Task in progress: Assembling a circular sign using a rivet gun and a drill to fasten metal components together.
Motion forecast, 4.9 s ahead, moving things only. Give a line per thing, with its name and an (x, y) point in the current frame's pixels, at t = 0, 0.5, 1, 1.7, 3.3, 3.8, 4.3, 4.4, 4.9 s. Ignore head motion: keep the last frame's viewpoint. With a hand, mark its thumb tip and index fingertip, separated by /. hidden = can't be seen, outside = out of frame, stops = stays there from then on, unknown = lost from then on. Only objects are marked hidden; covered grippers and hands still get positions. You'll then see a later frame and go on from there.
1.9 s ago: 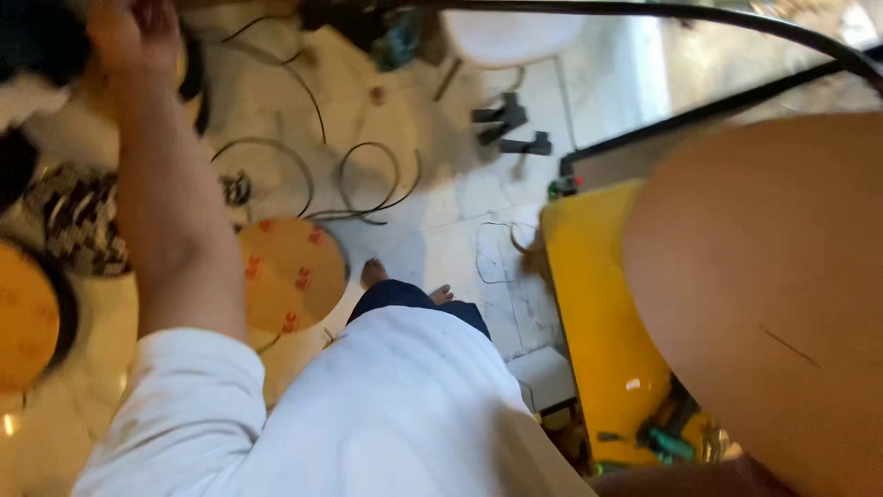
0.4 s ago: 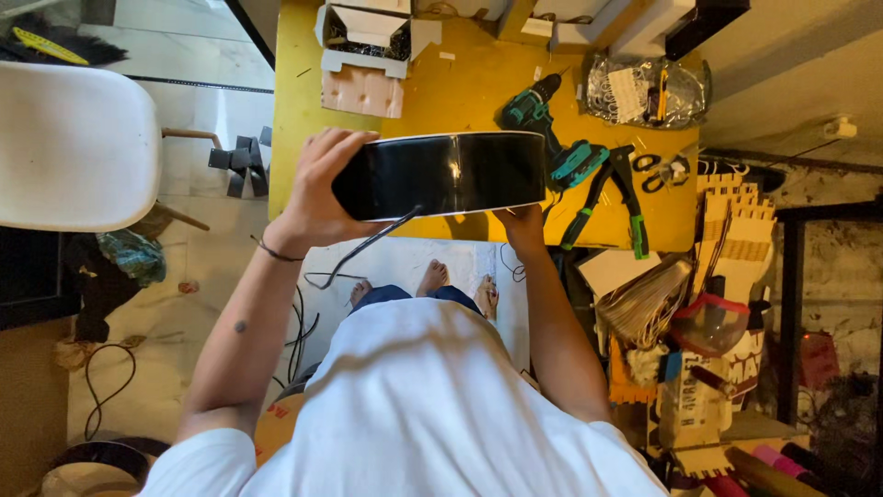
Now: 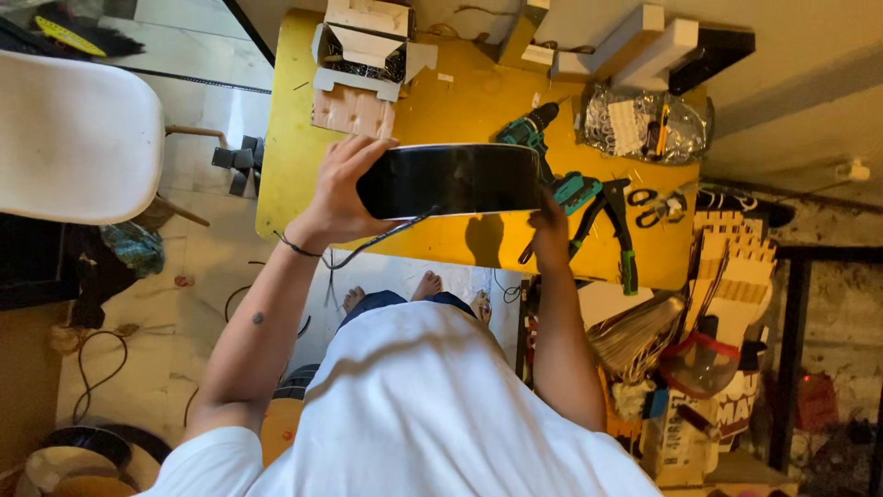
round black sign with cable: (448, 179) (457, 152) (448, 160) (439, 164) hidden hidden hidden (527, 256) (436, 131)
black metal mounting bracket: hidden hidden hidden hidden outside outside (207, 261) (205, 274) (115, 126)
left hand: (410, 223)/(399, 143) (428, 200)/(426, 117) (453, 189)/(465, 163) (386, 200)/(353, 135) outside (238, 55)/outside (214, 272)/(185, 242) (206, 284)/(176, 259) (52, 184)/outside
right hand: (526, 224)/(535, 192) (441, 212)/(440, 142) (494, 190)/(525, 117) (496, 199)/(528, 116) unknown

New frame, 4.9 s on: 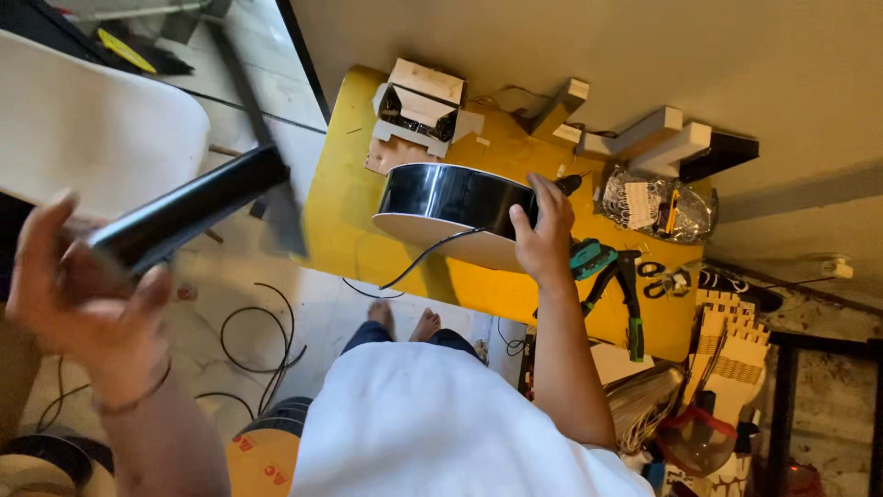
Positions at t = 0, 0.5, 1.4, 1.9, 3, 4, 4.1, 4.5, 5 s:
black metal mounting bracket: (200, 204) (468, 121) (523, 147) (511, 159) (496, 157) (521, 157) (520, 161) (524, 165) (509, 168)
left hand: (160, 256)/(69, 198) (451, 124)/(470, 33) (527, 192)/(528, 87) (515, 166)/(521, 134) (454, 242)/(441, 176) (493, 195)/(497, 145) (476, 198)/(479, 152) (462, 203)/(463, 166) (456, 191)/(458, 163)
right hand: (519, 206)/(531, 176) (522, 185)/(541, 152) (489, 184)/(496, 187) (483, 217)/(497, 182) (475, 190)/(492, 177) (494, 191)/(505, 177) (497, 197)/(506, 182) (546, 175)/(541, 172) (537, 182)/(542, 183)

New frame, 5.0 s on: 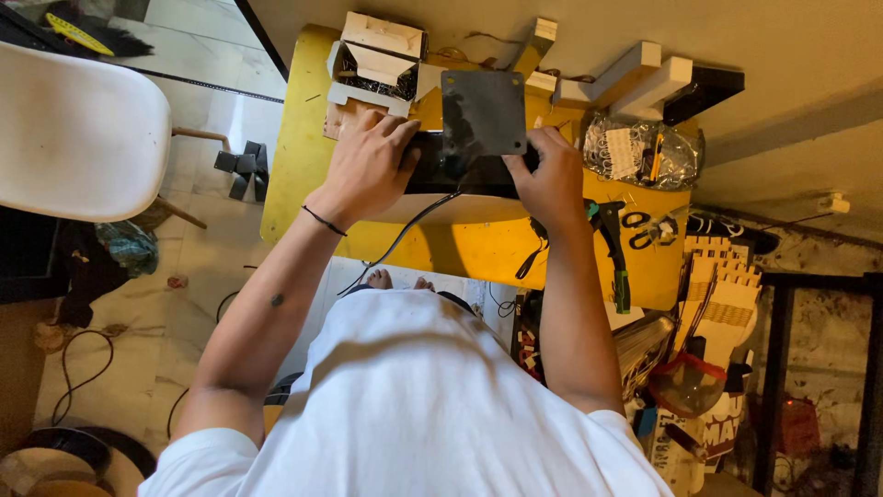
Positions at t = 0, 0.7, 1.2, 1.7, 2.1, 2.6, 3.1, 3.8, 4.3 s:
round black sign with cable: (444, 179) (452, 179) (445, 177) (439, 177) (443, 179) (416, 179) stops
black metal mounting bracket: (477, 133) (489, 137) (475, 142) (461, 138) (473, 136) (489, 83) (439, 18) (423, 18) (414, 22)
left hand: (418, 158)/(421, 126) (426, 150)/(423, 127) (416, 152)/(417, 115) (409, 154)/(412, 111) (432, 162)/(431, 112) (495, 111)/(488, 93) (446, 23)/(435, 40) (444, 22)/(446, 18) (434, 9)/(426, 20)
right hand: (508, 149)/(514, 149) (510, 147)/(513, 146) (507, 155)/(500, 131) (502, 158)/(516, 115) (475, 188)/(490, 153) (497, 161)/(504, 125) (496, 85)/(494, 95) (447, 91)/(465, 85) (434, 94)/(459, 92)

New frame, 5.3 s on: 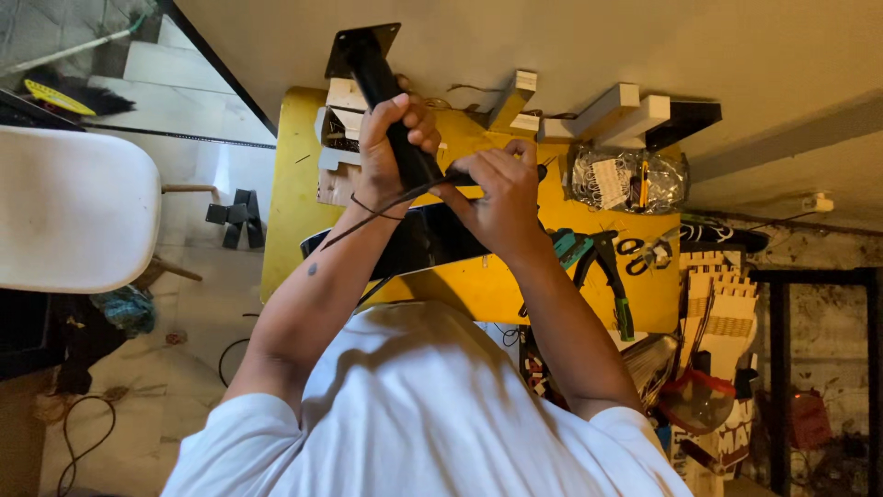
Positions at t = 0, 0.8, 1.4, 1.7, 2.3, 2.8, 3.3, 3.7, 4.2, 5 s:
black metal mounting bracket: (393, 117) (401, 115) (381, 114) (406, 139) (434, 163) (426, 167) (436, 176) (433, 174) (437, 177) (428, 155)
left hand: (405, 98)/(403, 93) (411, 99)/(412, 85) (379, 92)/(383, 90) (423, 133)/(419, 105) (466, 177)/(459, 152) (463, 173)/(457, 151) (483, 175)/(466, 165) (480, 182)/(463, 172) (480, 185)/(467, 173) (459, 152)/(429, 125)
right hand: (433, 183)/(454, 167) (440, 186)/(468, 182) (493, 176)/(492, 152) (478, 188)/(469, 165) (450, 194)/(473, 212) (459, 189)/(484, 215) (460, 214)/(469, 223) (463, 224)/(465, 224) (473, 229)/(473, 226) (501, 157)/(485, 171)

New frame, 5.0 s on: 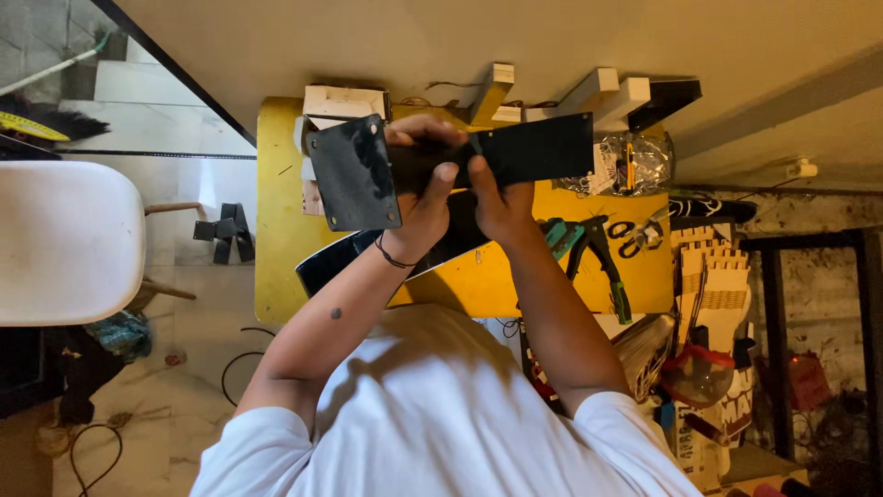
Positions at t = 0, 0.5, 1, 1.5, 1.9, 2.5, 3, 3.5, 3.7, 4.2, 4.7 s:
black metal mounting bracket: (414, 166) (391, 178) (390, 175) (389, 166) (363, 140) (382, 143) (389, 159) (401, 166) (397, 166) (391, 175) (394, 177)
left hand: (446, 162)/(413, 137) (424, 160)/(400, 161) (428, 163)/(407, 166) (422, 149)/(403, 153) (365, 130)/(356, 118) (390, 142)/(378, 119) (408, 149)/(393, 141) (424, 159)/(409, 149) (421, 157)/(407, 147) (411, 173)/(399, 165) (422, 168)/(405, 160)
right hand: (488, 161)/(473, 175) (469, 184)/(457, 194) (466, 192)/(456, 208) (450, 196)/(448, 178) (421, 198)/(430, 153) (457, 138)/(472, 172) (446, 181)/(486, 203) (448, 177)/(495, 198) (441, 177)/(490, 200) (443, 199)/(475, 221) (453, 196)/(483, 217)

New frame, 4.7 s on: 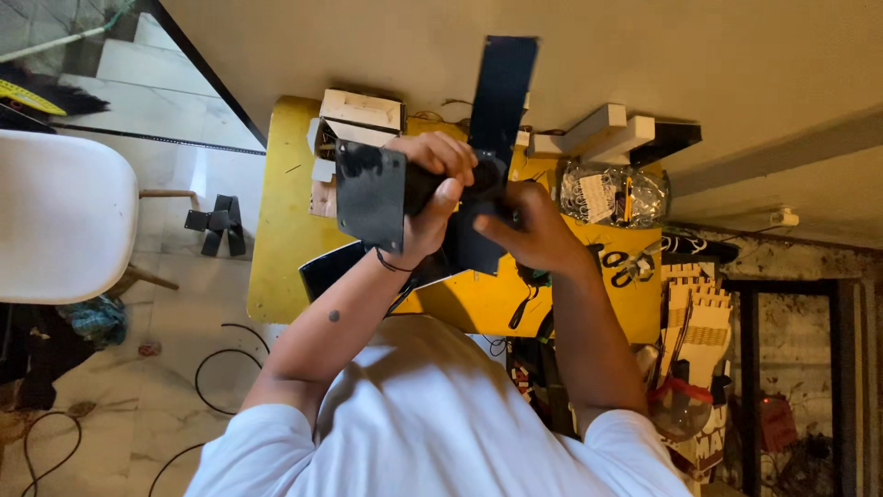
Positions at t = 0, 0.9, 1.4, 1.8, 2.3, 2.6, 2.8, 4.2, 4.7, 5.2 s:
black metal mounting bracket: (419, 188) (430, 184) (423, 192) (424, 188) (429, 182) (426, 175) (424, 165) (413, 238) (430, 218) (430, 218)
left hand: (453, 182)/(436, 172) (464, 179)/(462, 172) (456, 177)/(459, 185) (448, 170)/(445, 180) (452, 160)/(464, 185) (456, 150)/(466, 171) (456, 144)/(457, 157) (423, 257)/(424, 258) (390, 277)/(374, 227) (381, 278)/(368, 216)
right hand: (472, 211)/(498, 235) (487, 186)/(476, 202) (485, 200)/(469, 204) (481, 211)/(473, 207) (485, 211)/(479, 196) (490, 214)/(486, 193) (519, 253)/(485, 199) (505, 257)/(495, 196) (461, 233)/(469, 202) (469, 235)/(479, 188)

